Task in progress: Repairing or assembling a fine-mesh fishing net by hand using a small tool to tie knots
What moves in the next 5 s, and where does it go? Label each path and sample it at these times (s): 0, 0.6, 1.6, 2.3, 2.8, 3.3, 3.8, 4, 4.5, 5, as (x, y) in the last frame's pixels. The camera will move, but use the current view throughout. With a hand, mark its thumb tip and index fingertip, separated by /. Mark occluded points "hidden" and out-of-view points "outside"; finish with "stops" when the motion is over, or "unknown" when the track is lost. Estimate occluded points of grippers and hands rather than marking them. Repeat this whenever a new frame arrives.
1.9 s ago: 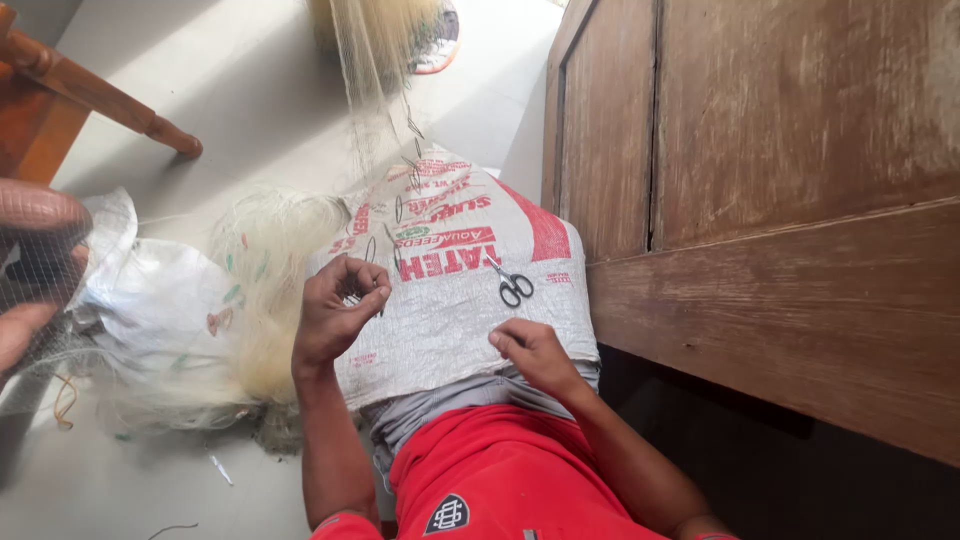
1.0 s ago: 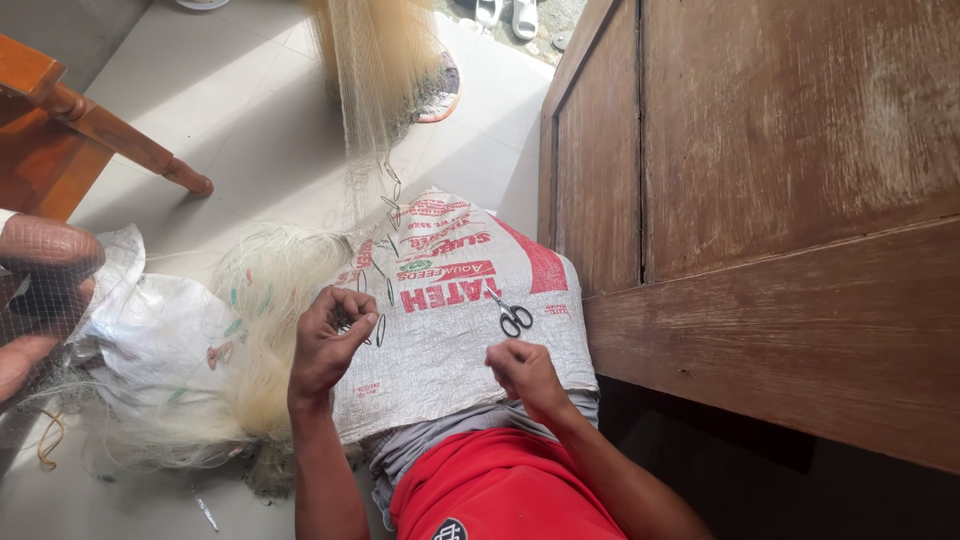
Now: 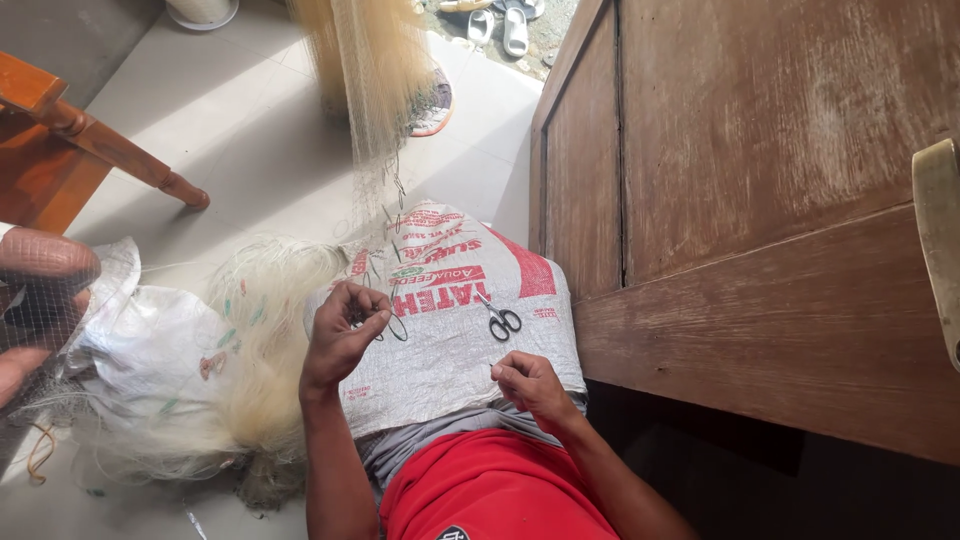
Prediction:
small dark netting needle: hidden hidden (483, 372) (508, 339) (428, 297) (427, 290) (425, 284) (429, 298) (460, 312) (396, 343)
fine-mesh fishing net with green loops: (378, 180) (375, 199) (373, 236) (369, 237) (362, 246) (377, 241) stops
left hand: (390, 314)/(370, 311) (383, 314)/(357, 312) (381, 300)/(352, 303) (367, 300)/(339, 307) (374, 310)/(349, 314) (385, 304)/(359, 305) (388, 302)/(365, 303) (387, 300)/(361, 303) (377, 301)/(349, 304) (393, 297)/(372, 306)
right hand: (498, 368)/(495, 378) (489, 368)/(498, 384) (491, 368)/(481, 371) (515, 326)/(503, 321) (427, 304)/(418, 290) (402, 303)/(398, 280) (396, 284)/(392, 290) (395, 299)/(393, 304) (426, 306)/(421, 309) (372, 337)/(364, 334)

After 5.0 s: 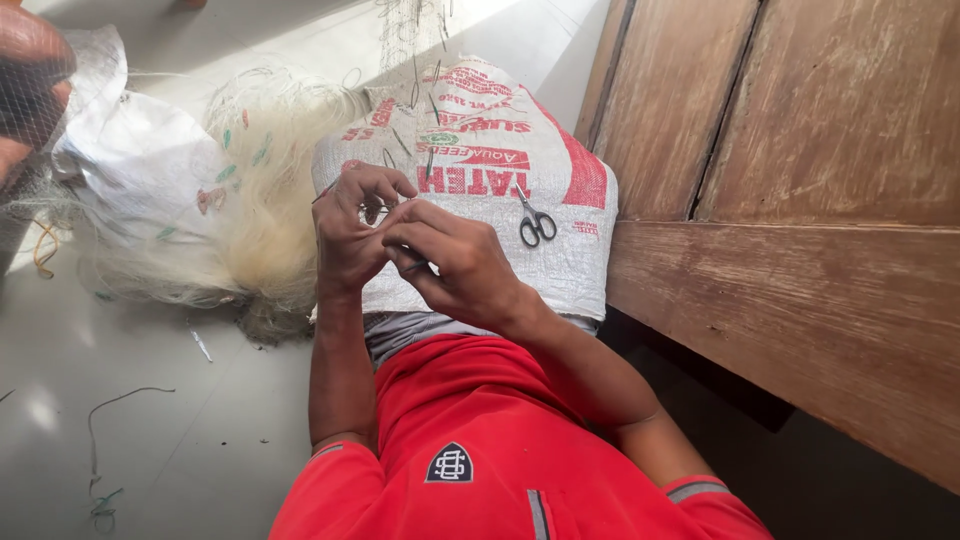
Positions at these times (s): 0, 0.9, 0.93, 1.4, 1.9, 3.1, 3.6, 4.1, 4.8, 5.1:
small dark netting needle: (420, 261) (432, 181) (427, 181) (428, 189) (414, 202) (434, 193) (444, 198) (448, 198) (452, 198) (493, 201)
left hand: (420, 194)/(392, 202) (395, 183)/(361, 185) (396, 184)/(362, 185) (406, 193)/(369, 189) (422, 212)/(397, 193) (423, 211)/(397, 197) (427, 209)/(403, 193) (429, 197)/(405, 185) (409, 199)/(385, 186) (410, 203)/(388, 188)
right hand: (390, 247)/(380, 243) (431, 187)/(422, 172) (430, 187)/(419, 173) (430, 186)/(422, 179) (405, 211)/(394, 182) (433, 192)/(423, 183) (444, 196)/(441, 176) (412, 208)/(406, 184) (449, 211)/(453, 220) (485, 184)/(467, 184)

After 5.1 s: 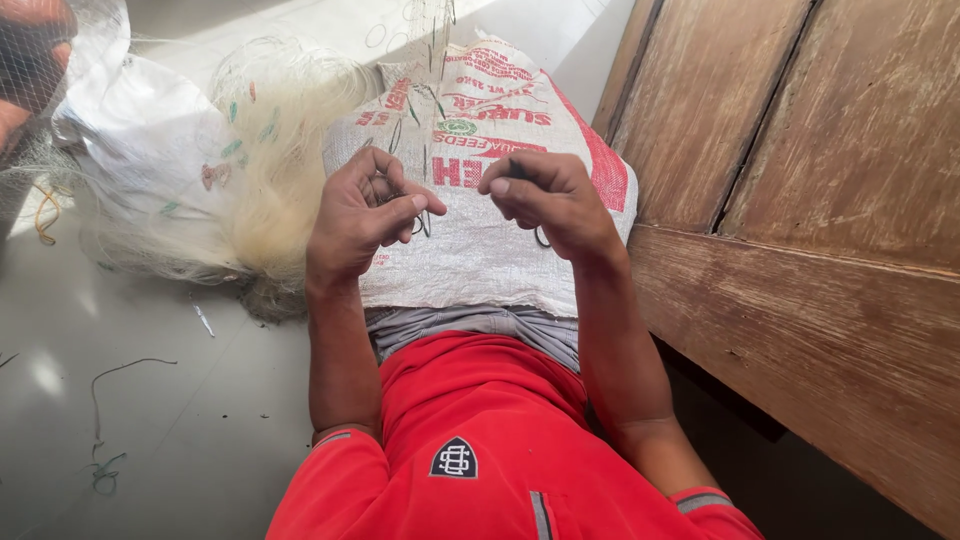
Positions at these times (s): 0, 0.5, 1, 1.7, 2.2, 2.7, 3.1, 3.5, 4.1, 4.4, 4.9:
small dark netting needle: (508, 200) (581, 207) (574, 222) (566, 241) (458, 227) (450, 220) (447, 225) (458, 217) (417, 205) (505, 96) (480, 199)
fine-mesh fishing net with green loops: (417, 90) (424, 101) (429, 108) (406, 118) (433, 122) (436, 120) (433, 117) (436, 117) (437, 115) (430, 120) (443, 122)
left hand: (421, 199)/(399, 182) (423, 204)/(398, 189) (429, 223)/(413, 217) (377, 195)/(366, 189) (407, 209)/(399, 198) (411, 215)/(409, 200) (411, 214)/(406, 198) (408, 210)/(404, 195) (428, 215)/(422, 192) (433, 229)/(412, 199) (428, 221)/(413, 202)
right hand: (500, 183)/(481, 183) (569, 219)/(550, 221) (559, 339)/(545, 348) (548, 249)/(537, 225) (466, 227)/(451, 212) (461, 217)/(443, 200) (459, 226)/(445, 214) (471, 216)/(455, 197) (418, 203)/(409, 190) (482, 122)/(499, 82) (489, 194)/(484, 195)

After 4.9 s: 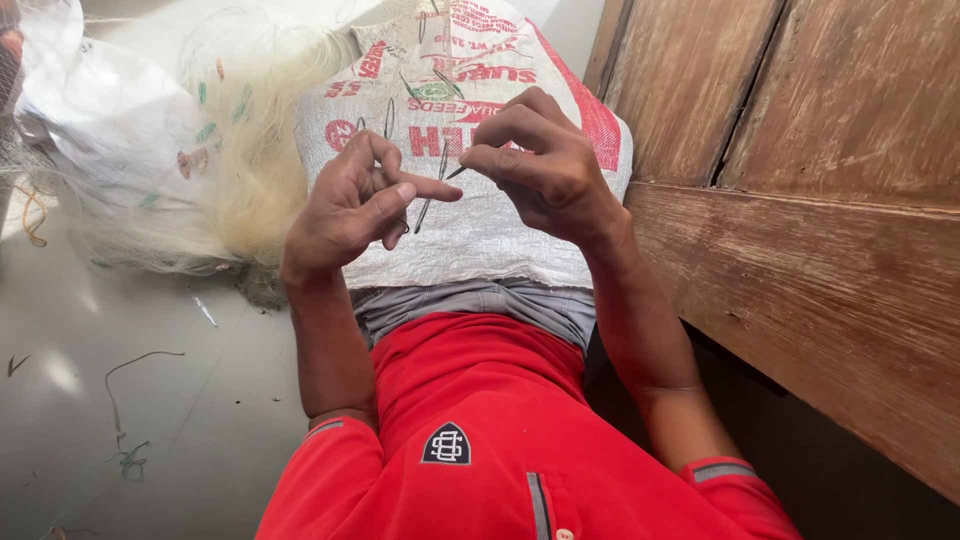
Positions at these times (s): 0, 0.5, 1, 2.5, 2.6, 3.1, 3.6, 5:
small dark netting needle: (459, 170) (442, 199) hidden hidden (528, 165) (577, 173) (629, 171) (575, 203)
fine-mesh fishing net with green loops: (414, 87) (417, 88) (409, 92) (403, 90) (405, 91) (409, 92) (407, 93) (393, 104)
left hand: (407, 197)/(389, 178) (411, 199)/(393, 183) (415, 219)/(387, 184) (410, 219)/(381, 187) (414, 218)/(383, 186) (413, 217)/(385, 186) (417, 214)/(385, 187) (380, 204)/(380, 202)
right hand: (469, 164)/(462, 165) (453, 196)/(435, 194) (540, 209)/(509, 198) (575, 192)/(574, 180) (505, 182)/(510, 146) (552, 203)/(529, 198) (605, 195)/(589, 196) (552, 231)/(529, 230)

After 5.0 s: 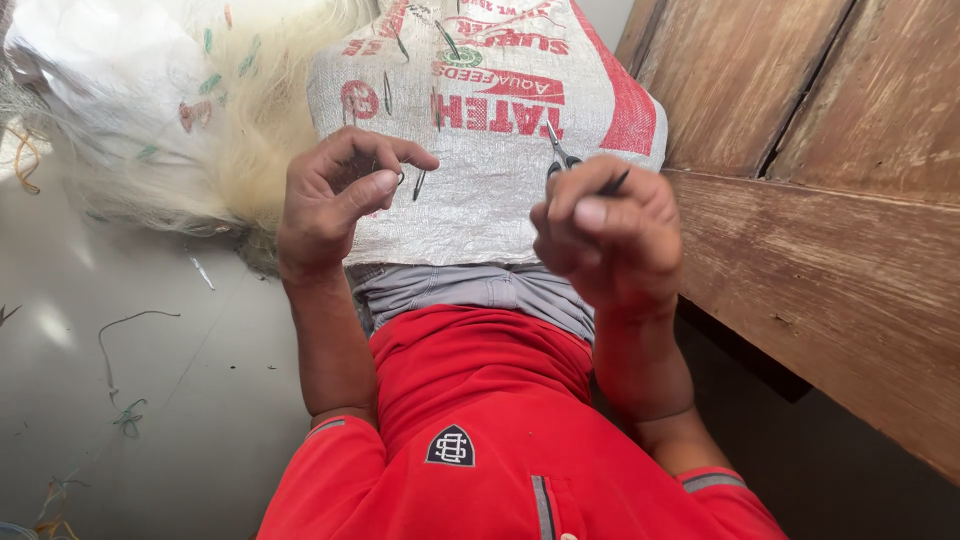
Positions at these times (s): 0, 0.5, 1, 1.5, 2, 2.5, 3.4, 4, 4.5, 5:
small dark netting needle: (612, 187) (607, 42) (461, 245) (412, 245) (374, 244) (388, 307) (523, 160) (498, 157) (470, 177) (440, 176)
fine-mesh fishing net with green loops: (411, 67) (422, 70) (419, 59) (446, 62) (440, 55) (448, 50) (417, 43) (420, 46) (428, 52) (430, 54)
left hand: (393, 178)/(393, 177) (401, 194)/(402, 181) (378, 170)/(404, 186) (387, 207)/(435, 193) (423, 189)/(409, 176) (393, 144)/(425, 171) (406, 150)/(400, 145) (406, 156)/(405, 152) (413, 162)/(415, 159) (420, 170)/(423, 157)
right hand: (584, 218)/(558, 215) (586, 54)/(572, 54) (427, 245)/(399, 237) (382, 246)/(385, 236) (380, 242)/(382, 232) (373, 297)/(353, 281) (527, 170)/(510, 132) (496, 154)/(494, 149) (478, 174)/(471, 173) (452, 179)/(435, 161)

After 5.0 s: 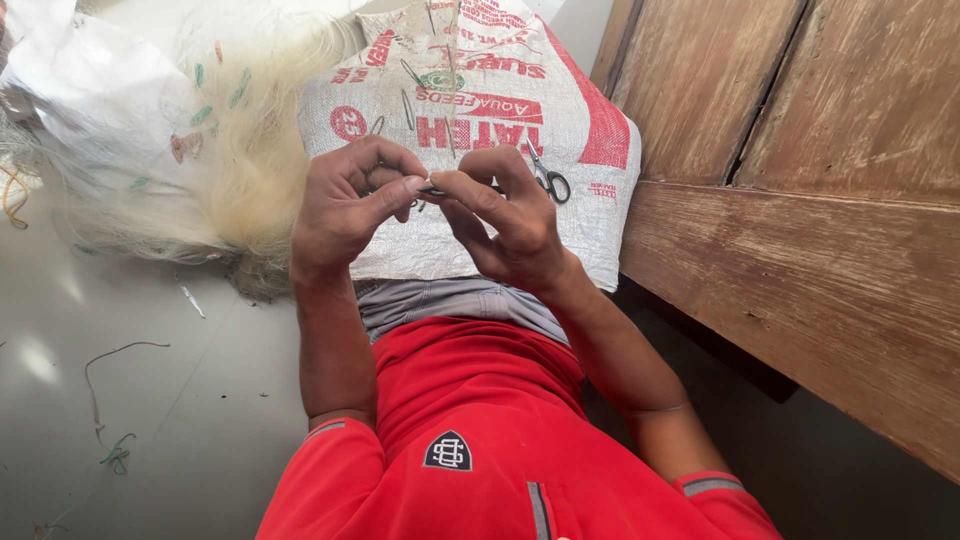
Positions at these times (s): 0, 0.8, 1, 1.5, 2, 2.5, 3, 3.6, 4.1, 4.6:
small dark netting needle: (435, 191) (443, 213) (445, 220) (475, 238) (456, 189) (441, 165) (430, 179) (501, 195) (562, 208) (496, 254)
fine-mesh fishing net with green loops: (423, 81) (417, 80) (406, 74) (406, 76) (396, 78) (405, 78) (410, 81) (414, 73) (411, 70) (402, 76)
left hand: (415, 187)/(418, 175) (405, 172)/(405, 163) (390, 168)/(393, 159) (395, 165)/(390, 158) (395, 165)/(390, 161) (392, 170)/(387, 165) (401, 168)/(397, 161) (379, 154)/(375, 163) (378, 170)/(364, 176) (407, 174)/(373, 176)
right hand: (446, 194)/(430, 176) (409, 182)/(398, 175) (445, 292)/(426, 283) (483, 213)/(466, 202) (460, 177)/(449, 178) (453, 154)/(447, 167) (445, 172)/(435, 185) (470, 298)/(454, 294) (579, 198)/(565, 191) (458, 254)/(451, 249)

